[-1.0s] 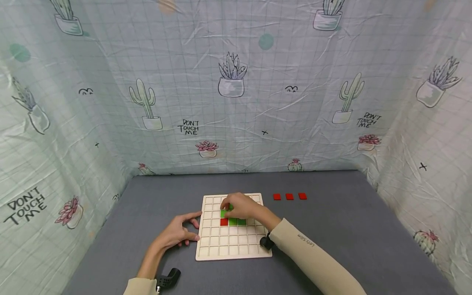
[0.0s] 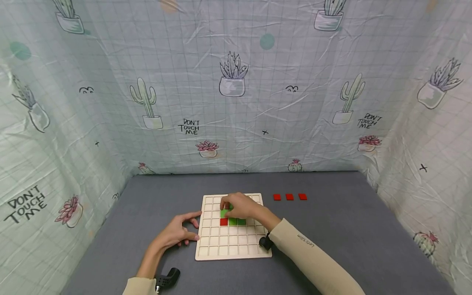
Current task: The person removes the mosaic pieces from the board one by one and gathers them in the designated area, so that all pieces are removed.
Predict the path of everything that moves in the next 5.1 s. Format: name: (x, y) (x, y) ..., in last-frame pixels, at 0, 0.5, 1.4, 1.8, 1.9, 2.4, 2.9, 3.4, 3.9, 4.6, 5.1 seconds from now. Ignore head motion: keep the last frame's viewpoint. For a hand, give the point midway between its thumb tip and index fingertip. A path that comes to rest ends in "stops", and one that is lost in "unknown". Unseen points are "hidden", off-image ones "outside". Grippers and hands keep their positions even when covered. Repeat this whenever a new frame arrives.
green square mosaic tile: (223, 214) (224, 213) (238, 206) (250, 201) (254, 200) (269, 195) (283, 193) (294, 191) (301, 191) (311, 192) (317, 195)
right hand: (221, 215) (222, 212) (235, 204) (248, 198) (251, 197) (267, 193) (282, 190) (294, 188) (301, 188) (310, 189) (316, 192)

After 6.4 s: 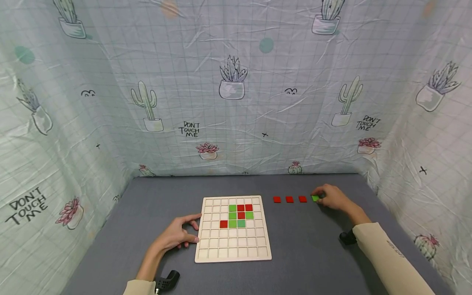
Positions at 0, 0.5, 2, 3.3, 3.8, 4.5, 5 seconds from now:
right hand: (314, 200) (314, 200) (287, 192) (243, 202) (229, 208) (220, 222) (220, 226)

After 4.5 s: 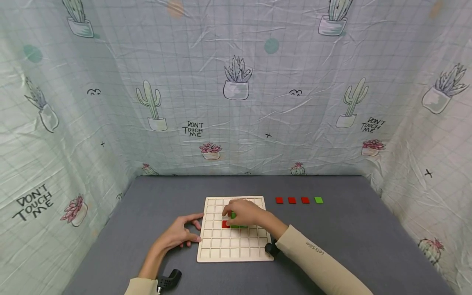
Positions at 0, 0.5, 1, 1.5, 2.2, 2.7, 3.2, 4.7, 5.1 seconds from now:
red square mosaic tile: (226, 224) (226, 224) (226, 224) (226, 223) (225, 224) (226, 224) (234, 217) (266, 209) (274, 208)
right hand: (223, 222) (223, 226) (223, 226) (223, 227) (223, 223) (224, 222) (232, 216) (264, 208) (273, 207)

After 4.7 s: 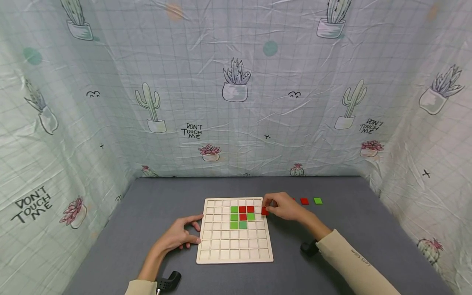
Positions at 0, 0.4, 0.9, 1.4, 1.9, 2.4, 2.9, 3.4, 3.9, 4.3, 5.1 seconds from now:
red square mosaic tile: (265, 211) (273, 211) (280, 212) (282, 213) (282, 212) (281, 211) hidden hidden hidden (283, 211) (283, 211)
right hand: (263, 210) (272, 209) (279, 210) (281, 215) (280, 214) (280, 213) (265, 207) (248, 204) (235, 205) (232, 209) (234, 209)

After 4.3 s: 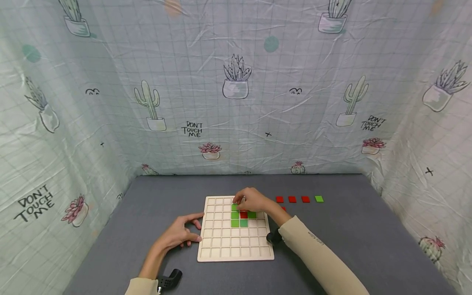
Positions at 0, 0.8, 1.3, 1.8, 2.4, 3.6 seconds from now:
green square mosaic tile: (235, 207) (235, 208) (235, 207) (236, 207) (259, 206) (294, 208)
right hand: (233, 207) (234, 207) (234, 205) (236, 205) (258, 204) (294, 206)

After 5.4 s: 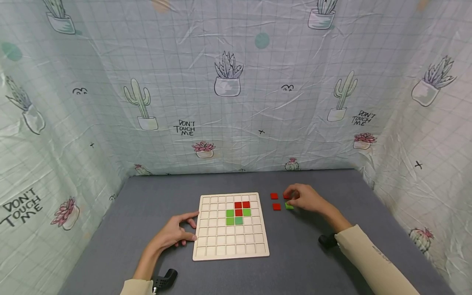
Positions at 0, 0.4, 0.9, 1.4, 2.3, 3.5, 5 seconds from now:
red square mosaic tile: (238, 205) (238, 205) (238, 205) (237, 205) (238, 204) (240, 202) (299, 203)
right hand: (285, 200) (268, 197) (245, 198) (236, 203) (235, 206) (239, 199) (297, 200)

